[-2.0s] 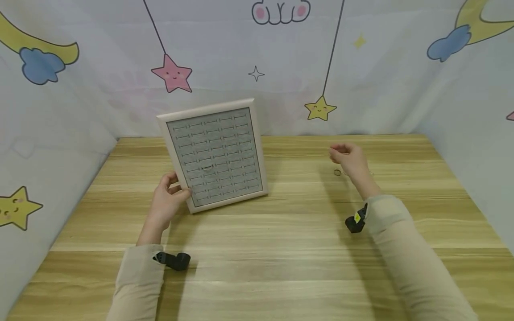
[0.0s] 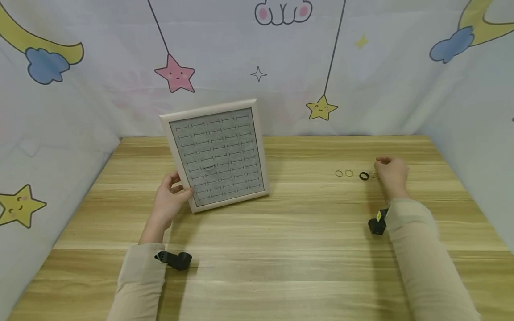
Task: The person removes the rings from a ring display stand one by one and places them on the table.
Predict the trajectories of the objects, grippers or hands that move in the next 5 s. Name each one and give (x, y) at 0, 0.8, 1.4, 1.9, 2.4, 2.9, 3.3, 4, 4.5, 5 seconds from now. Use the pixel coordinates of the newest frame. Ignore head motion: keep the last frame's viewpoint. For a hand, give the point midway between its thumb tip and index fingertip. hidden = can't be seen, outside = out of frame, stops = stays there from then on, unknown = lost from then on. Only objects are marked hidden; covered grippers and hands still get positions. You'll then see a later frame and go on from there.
silver-white ring: (210, 169) (210, 169) (210, 169) (210, 169) (209, 169) (209, 168) (209, 170) (231, 156) (271, 140) (324, 137)
right hand: (370, 161) (295, 128) (232, 148) (210, 165) (208, 170) (207, 172) (207, 174) (226, 155) (267, 138) (318, 136)

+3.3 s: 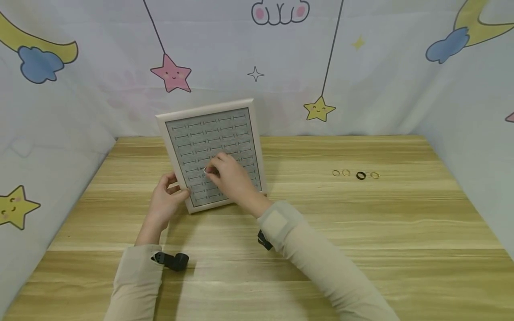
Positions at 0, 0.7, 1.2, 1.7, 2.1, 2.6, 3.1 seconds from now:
silver-white ring: (206, 170) (228, 156) (268, 140) (321, 137) (354, 145) (376, 159) (386, 171)
right hand: (204, 174) (224, 155) (264, 138) (315, 136) (346, 145) (368, 157) (376, 169)

